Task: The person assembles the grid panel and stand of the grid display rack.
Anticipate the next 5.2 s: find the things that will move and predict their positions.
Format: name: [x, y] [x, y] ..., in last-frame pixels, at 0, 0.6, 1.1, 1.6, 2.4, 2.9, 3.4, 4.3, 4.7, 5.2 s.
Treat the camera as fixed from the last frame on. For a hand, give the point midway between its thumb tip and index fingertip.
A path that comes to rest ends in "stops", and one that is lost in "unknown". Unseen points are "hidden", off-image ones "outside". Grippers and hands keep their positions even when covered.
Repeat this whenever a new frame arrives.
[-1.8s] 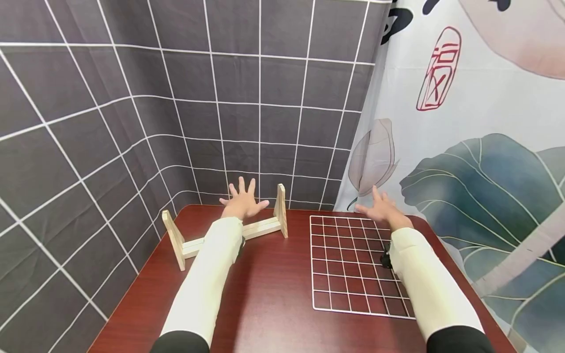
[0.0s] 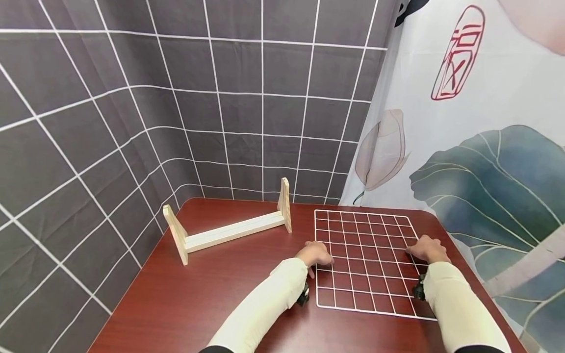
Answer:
white wire grid panel: [368, 260] [369, 261] [367, 260] [366, 255] [366, 229] [361, 210] [362, 191] [361, 176] stops
left hand: [333, 262] [332, 265] [331, 262] [326, 250] [320, 226] [314, 208] [309, 192] [305, 179] stops
right hand: [422, 250] [421, 251] [422, 245] [421, 244] [422, 213] [421, 193] [425, 177] [425, 166] [416, 167] [380, 172]

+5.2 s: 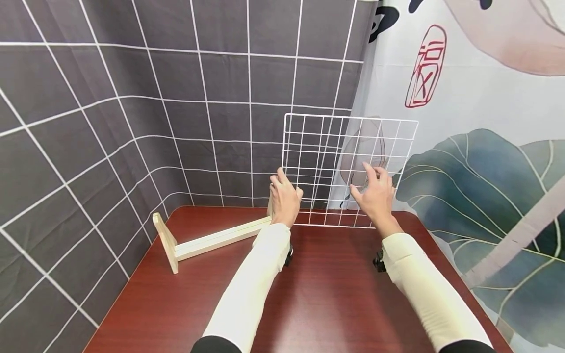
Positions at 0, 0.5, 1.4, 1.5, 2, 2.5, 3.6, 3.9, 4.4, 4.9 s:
light wooden rack stand: [223, 237] [223, 237] [223, 237] [223, 237] [223, 237] [223, 237] [231, 234] [238, 232] [250, 230] [259, 229]
left hand: [292, 179] [293, 179] [289, 182] [284, 183] [229, 179] [176, 198] [165, 217] [174, 213] [190, 207] [201, 203]

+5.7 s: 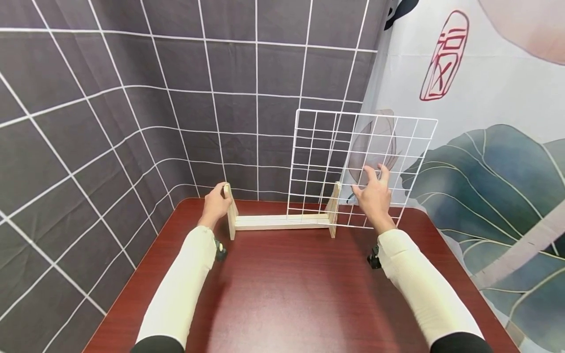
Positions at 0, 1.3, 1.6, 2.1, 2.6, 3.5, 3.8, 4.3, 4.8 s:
white wire grid panel: [353, 173] [350, 174] [350, 174] [353, 158] [351, 135] [329, 128] [329, 129] [329, 131] [330, 141]
light wooden rack stand: [282, 222] [310, 224] stops
left hand: [230, 191] [262, 189] [268, 189] stops
right hand: [363, 176] [360, 177] [359, 177] [363, 161] [360, 138] [341, 131] [340, 132] [338, 133] [340, 143]

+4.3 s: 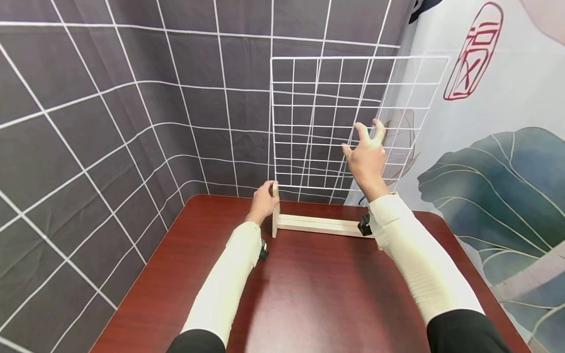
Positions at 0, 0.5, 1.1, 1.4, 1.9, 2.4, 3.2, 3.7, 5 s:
white wire grid panel: [344, 130] [346, 141] [342, 148] [342, 151] [342, 153] stops
left hand: [279, 189] [279, 190] [279, 189] [279, 189] [279, 190] [280, 186] [284, 131] [291, 122] [290, 122]
right hand: [355, 133] [356, 144] [353, 149] [353, 152] [352, 156] [352, 156] [351, 157] [352, 158] [412, 131]

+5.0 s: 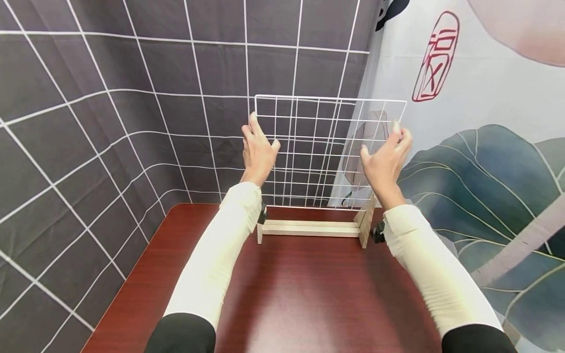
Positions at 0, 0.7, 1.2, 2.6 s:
white wire grid panel: [321, 158] [322, 158] [322, 161] [319, 179]
left hand: [268, 126] [269, 125] [269, 129] [269, 150]
right hand: [384, 132] [393, 126] [391, 129] [384, 150]

